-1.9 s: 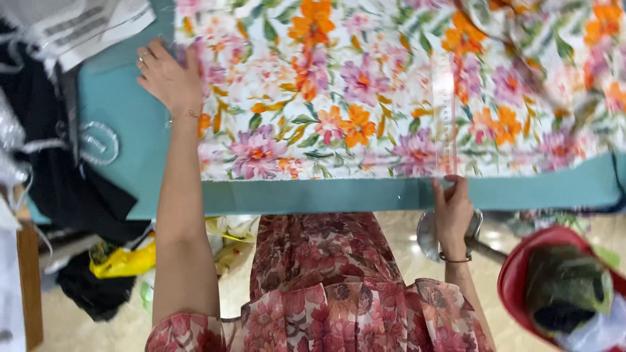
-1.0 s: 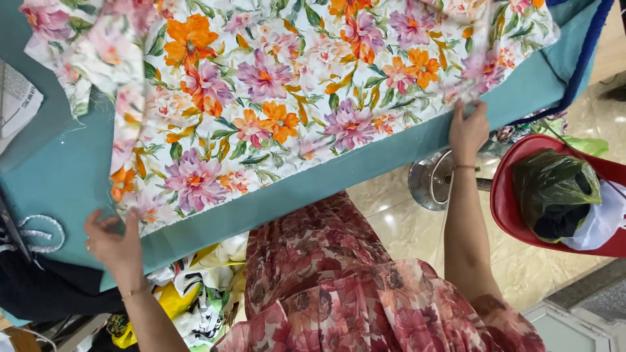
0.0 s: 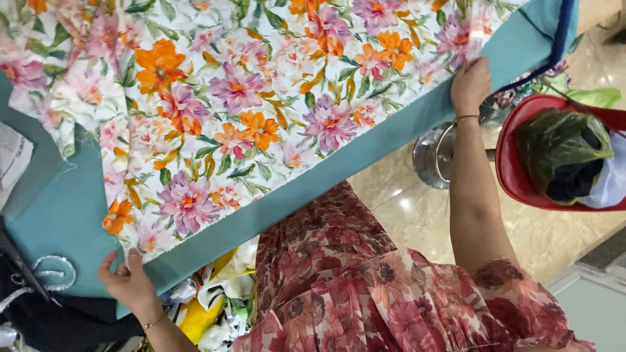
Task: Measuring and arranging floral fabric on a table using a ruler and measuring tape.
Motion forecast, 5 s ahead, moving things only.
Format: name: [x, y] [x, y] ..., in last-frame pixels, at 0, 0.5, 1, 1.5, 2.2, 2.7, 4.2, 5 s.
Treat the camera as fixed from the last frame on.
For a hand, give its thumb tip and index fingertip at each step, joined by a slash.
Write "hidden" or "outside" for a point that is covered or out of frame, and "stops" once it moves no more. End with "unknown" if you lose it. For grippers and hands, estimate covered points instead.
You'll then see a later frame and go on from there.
floral fabric: [264, 88] [268, 91] [273, 98] [275, 97] [266, 79] [264, 74] stops
long clear ruler with red markings: [476, 27] [475, 30] [487, 29] [435, 148] [280, 172] [267, 171] [218, 155] [246, 170]
left hand: [134, 252]/[116, 253] [135, 250]/[116, 251] [140, 258]/[121, 257] [146, 268]/[142, 248] [117, 197]/[128, 189] [124, 197]/[138, 190] [70, 227]/[77, 222] [95, 219]/[97, 212]
right hand: [464, 62]/[477, 64] [469, 61]/[479, 64] [480, 66]/[498, 68] [371, 124]/[377, 106] [273, 184]/[266, 160] [249, 192]/[242, 168] [307, 102]/[308, 94] [312, 100]/[309, 92]

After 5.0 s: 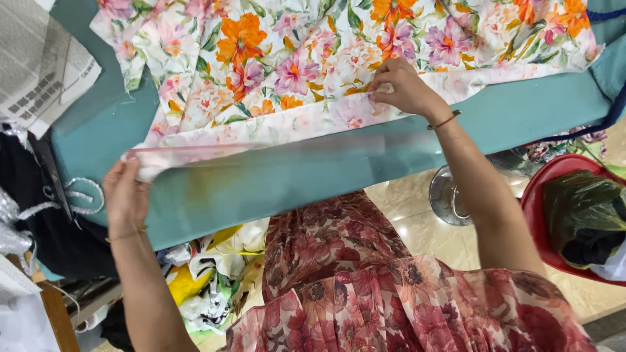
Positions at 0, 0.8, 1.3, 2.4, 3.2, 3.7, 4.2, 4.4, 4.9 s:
floral fabric: [337, 59] [344, 42] [320, 37] [303, 53] [301, 53] [304, 51] [315, 40] [316, 37] [283, 45]
long clear ruler with red markings: [284, 151] [425, 200] [303, 140] [268, 115] [266, 114] [281, 125] [412, 193] [411, 192] [297, 139]
left hand: [134, 158]/[137, 152] [362, 112]/[369, 108] [141, 119]/[141, 113] [111, 147]/[115, 143] [112, 147]/[113, 144] [132, 142]/[127, 128] [350, 113]/[348, 81] [346, 109]/[350, 108] [128, 124]/[129, 118]
right hand: [373, 99]/[372, 90] [372, 101]/[369, 96] [403, 88]/[405, 80] [371, 88]/[371, 76] [373, 87]/[373, 82] [375, 85]/[376, 81] [355, 99]/[351, 91] [358, 98]/[353, 86] [422, 58]/[415, 51]

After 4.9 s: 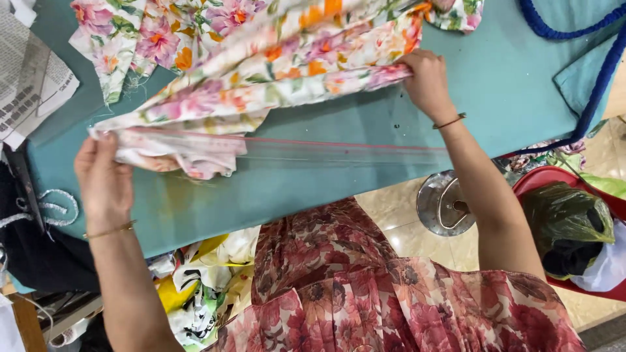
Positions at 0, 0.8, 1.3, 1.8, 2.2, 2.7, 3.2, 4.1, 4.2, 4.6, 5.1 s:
floral fabric: [269, 59] [257, 66] [271, 49] [286, 27] [288, 37] [290, 33] [314, 35] [346, 47] [346, 52] [362, 58] [365, 50]
long clear ruler with red markings: [284, 150] [269, 122] [314, 147] [546, 95] [594, 52] outside outside stops
left hand: [113, 135]/[114, 129] [112, 147]/[116, 139] [155, 141]/[164, 128] [201, 151]/[187, 146] [177, 157]/[153, 154] [181, 165]/[156, 170] [193, 154]/[169, 164] [163, 175]/[161, 173] [154, 184]/[147, 181] [117, 219]/[122, 198] [177, 167]/[180, 153]
right hand: [404, 72]/[398, 65] [390, 90]/[386, 81] [360, 161]/[363, 137] [514, 148]/[529, 133] [557, 83]/[574, 68] [604, 42]/[623, 27] [526, 44]/[558, 17] unknown

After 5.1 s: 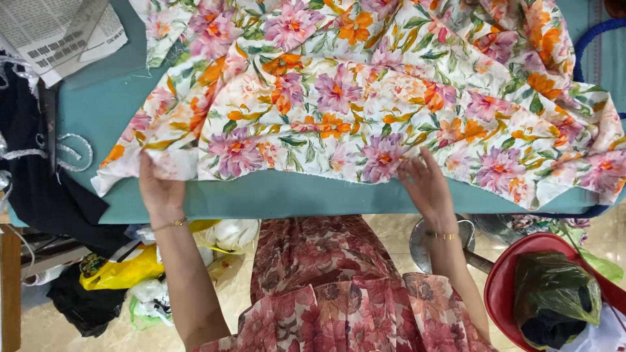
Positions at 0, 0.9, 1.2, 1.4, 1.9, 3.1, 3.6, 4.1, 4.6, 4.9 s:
floral fabric: [362, 93] [329, 98] [336, 94] [339, 59] [341, 35] [341, 103] [346, 109] [342, 113] stops
left hand: [144, 154]/[152, 141] [87, 187]/[102, 166] [92, 142]/[106, 131] outside [46, 48]/[66, 23] [189, 162]/[137, 168] [147, 169]/[143, 177] [126, 200]/[128, 195] [129, 181]/[109, 179] [127, 186]/[107, 185]
right hand: [430, 156]/[420, 154] [507, 181]/[493, 158] [554, 164]/[546, 168] [612, 51]/[587, 53] outside [561, 143]/[538, 124] [566, 147]/[549, 129] [575, 164]/[559, 145] [542, 153]/[528, 140] [551, 154]/[537, 140]

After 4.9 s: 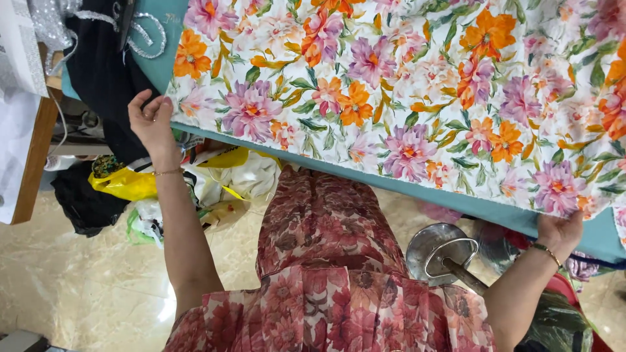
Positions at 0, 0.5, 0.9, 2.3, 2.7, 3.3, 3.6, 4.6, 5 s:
floral fabric: [401, 93] [417, 96] [422, 99] [491, 39] [491, 30] [503, 21] [503, 22] [514, 45] [523, 48]
left hand: [167, 100]/[148, 92] [184, 101]/[173, 95] [182, 108]/[181, 116] outside outside [316, 17]/[306, 21] [328, 134]/[314, 133] outside [420, 66]/[423, 61]
right hand: [588, 205]/[578, 188] [589, 211]/[585, 198] [604, 222]/[598, 220] unknown

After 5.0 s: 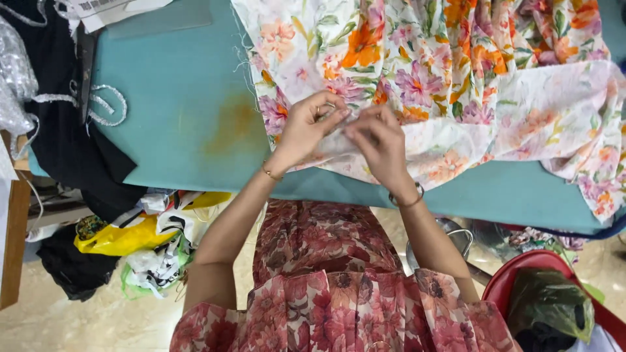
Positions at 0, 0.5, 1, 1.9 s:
right hand: [347, 137]/[349, 131] [348, 134]/[353, 121] [356, 133]/[360, 119] [355, 115]/[358, 97]

